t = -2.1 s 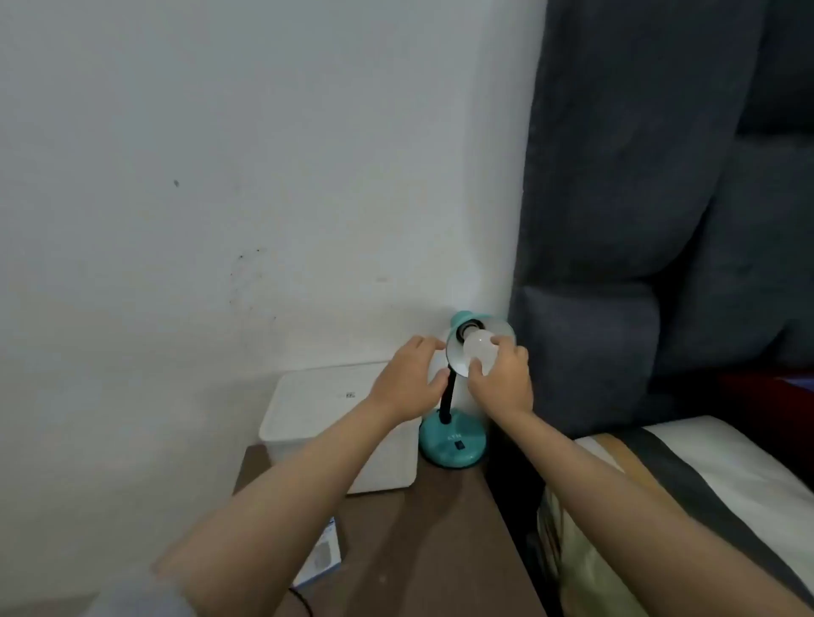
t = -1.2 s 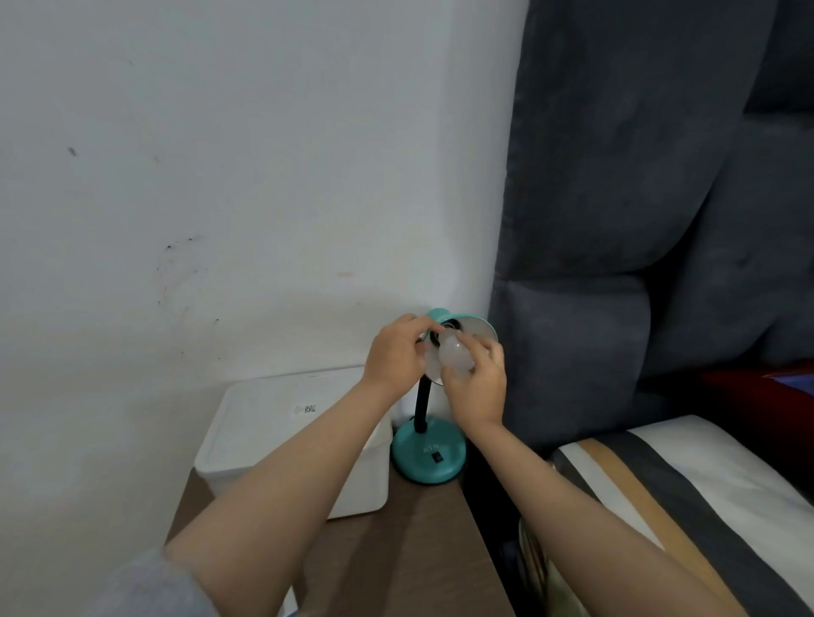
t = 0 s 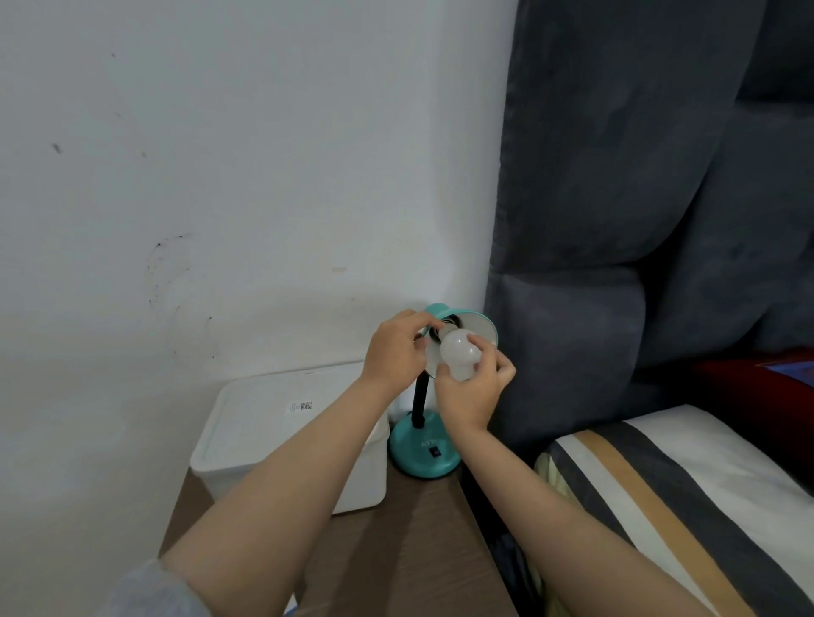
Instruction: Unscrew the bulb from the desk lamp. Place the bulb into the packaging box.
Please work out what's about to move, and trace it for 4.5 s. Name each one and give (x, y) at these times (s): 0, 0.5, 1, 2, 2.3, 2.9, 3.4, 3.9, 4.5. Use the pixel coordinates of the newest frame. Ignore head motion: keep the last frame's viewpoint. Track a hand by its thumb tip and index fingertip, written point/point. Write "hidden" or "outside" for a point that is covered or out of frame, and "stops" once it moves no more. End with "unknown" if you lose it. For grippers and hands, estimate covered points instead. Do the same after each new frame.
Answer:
white light bulb: (459, 349) (459, 349) (460, 349) (458, 349) (466, 354) (413, 447) (325, 553) (317, 561) hidden
blue and white bulb box: (293, 604) (293, 604) (293, 604) (293, 604) (293, 604) (293, 604) (255, 580) stops
left hand: (419, 344)/(443, 328) (421, 344)/(442, 331) (419, 345)/(441, 331) (417, 346)/(440, 331) (415, 344)/(439, 327) (325, 450)/(322, 413) (266, 567)/(226, 539) (259, 567)/(231, 536) (253, 578)/(230, 547)
right hand: (442, 365)/(467, 339) (443, 350)/(483, 338) (448, 343)/(488, 341) (443, 353)/(473, 337) (448, 366)/(475, 342) (393, 452)/(433, 431) (312, 553)/(346, 540) (305, 562)/(342, 552) (278, 574)/(277, 543)

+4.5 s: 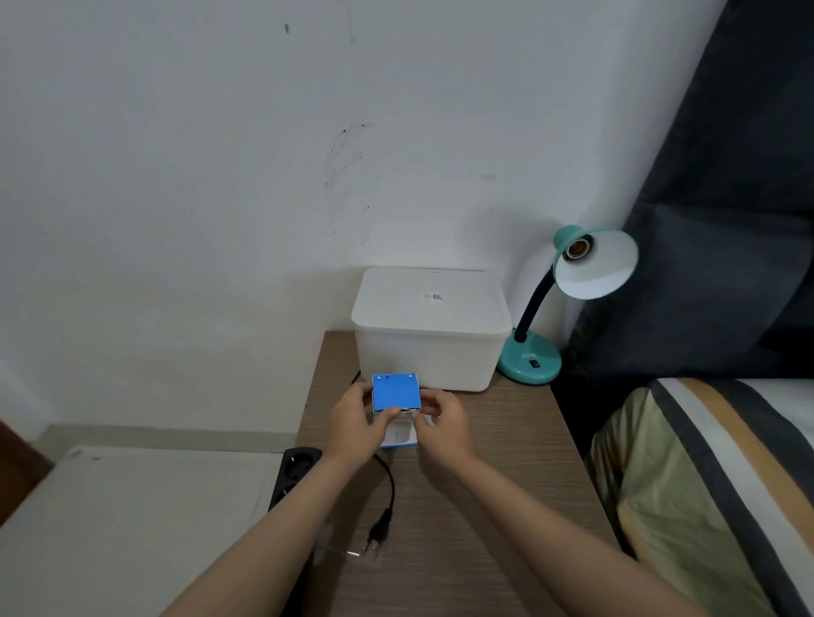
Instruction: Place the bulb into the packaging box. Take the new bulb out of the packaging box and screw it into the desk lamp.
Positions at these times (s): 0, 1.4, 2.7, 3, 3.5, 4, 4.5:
white light bulb: hidden hidden hidden (424, 402) (534, 356) (627, 284) (598, 263)
blue and white bulb box: (397, 407) (394, 405) (394, 408) (393, 407) (407, 360) stops
left hand: (399, 407)/(381, 383) (396, 416)/(378, 358) (392, 413)/(382, 390) (391, 411)/(379, 392) (438, 366)/(429, 338) (562, 281)/(560, 251) (557, 265)/(579, 243)
right hand: (414, 411)/(413, 391) (386, 400)/(400, 382) (403, 399)/(405, 394) (405, 399)/(406, 398) (523, 358)/(523, 332) (608, 289)/(641, 263) (582, 279)/(606, 246)

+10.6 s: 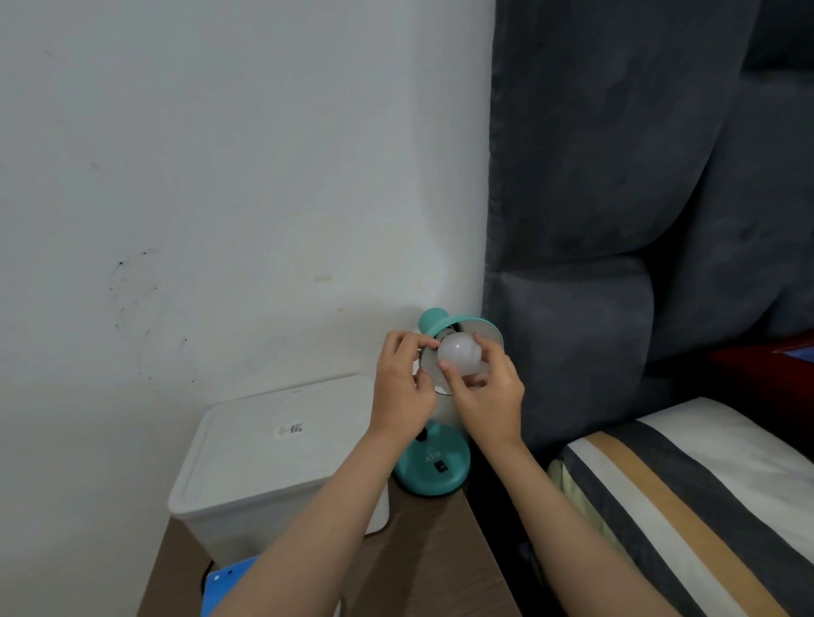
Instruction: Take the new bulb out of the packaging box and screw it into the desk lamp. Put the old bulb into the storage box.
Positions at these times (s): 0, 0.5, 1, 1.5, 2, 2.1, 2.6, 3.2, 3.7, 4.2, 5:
white storage box lid: (279, 436) (279, 436) (279, 436) (279, 436) (279, 436) (279, 436) (281, 437) (299, 481) outside outside outside
left hand: (415, 373)/(436, 343) (416, 373)/(437, 344) (415, 373)/(436, 344) (414, 371)/(435, 342) (323, 419)/(310, 381) (291, 441)/(271, 405) (254, 498)/(201, 459) (233, 594)/(168, 518) outside outside outside
right hand: (443, 362)/(470, 335) (443, 365)/(477, 340) (446, 375)/(469, 334) (450, 374)/(469, 337) (384, 424)/(387, 396) (347, 439)/(362, 400) (302, 489)/(351, 415) (341, 580)/(396, 447) outside outside outside

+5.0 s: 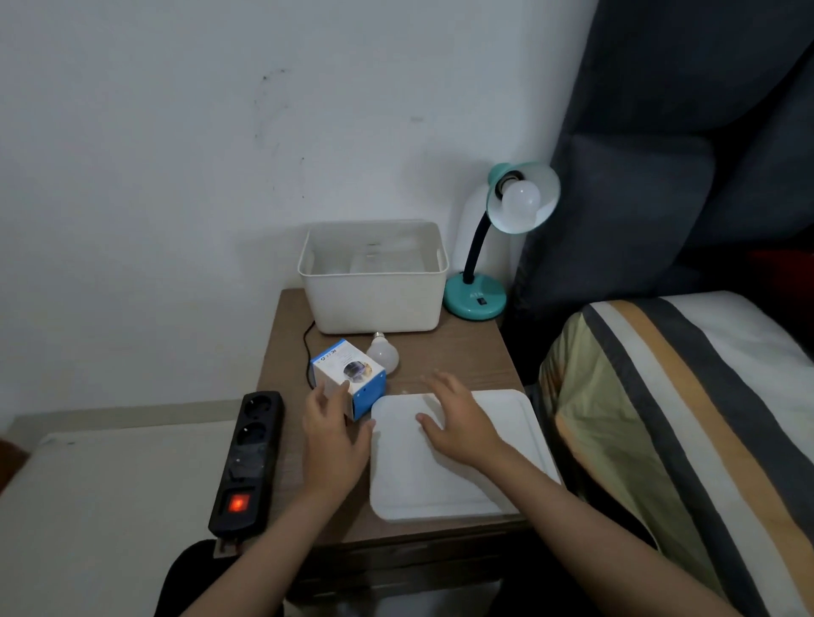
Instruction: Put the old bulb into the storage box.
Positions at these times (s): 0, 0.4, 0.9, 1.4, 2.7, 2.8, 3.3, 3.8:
white light bulb: (382, 354) (380, 357) (393, 346) (408, 259) (401, 240) stops
blue and white bulb box: (348, 378) (349, 371) (348, 358) (352, 338) stops
left hand: (372, 421)/(348, 381) (340, 387)/(343, 380) (331, 358)/(331, 340) (339, 312)/(318, 301) (351, 262)/(324, 235) (361, 277)/(339, 249) (401, 454)/(377, 428) (419, 481)/(392, 467)
right hand: (418, 412)/(422, 373) (392, 376)/(368, 337) (394, 363)/(382, 332) (397, 276)/(405, 241) (416, 246)/(412, 218) (425, 254)/(420, 225) (491, 451)/(505, 409) (482, 467)/(509, 447)

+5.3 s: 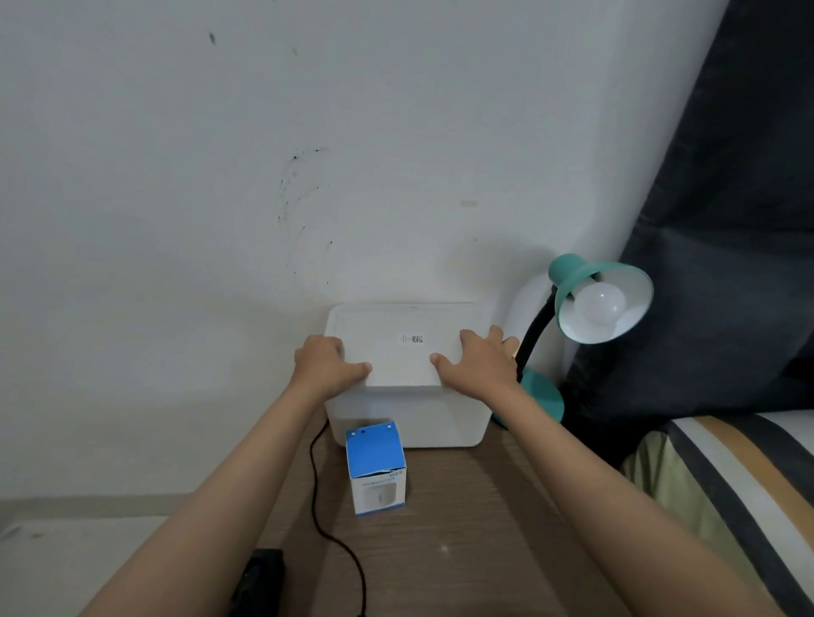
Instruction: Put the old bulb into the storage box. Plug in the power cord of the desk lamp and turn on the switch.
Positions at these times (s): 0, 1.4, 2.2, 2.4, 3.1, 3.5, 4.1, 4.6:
black power plug with cord: hidden outside (261, 569) (261, 555) (242, 576) stops
left hand: (369, 363)/(346, 365) outside outside outside outside outside (514, 507)/(497, 472) (530, 479)/(507, 428)
right hand: (435, 354)/(463, 345) outside (248, 562)/(256, 543) (250, 552)/(254, 536) (239, 584)/(238, 566) (340, 604)/(341, 572) (540, 453)/(547, 434) (526, 431)/(538, 412)

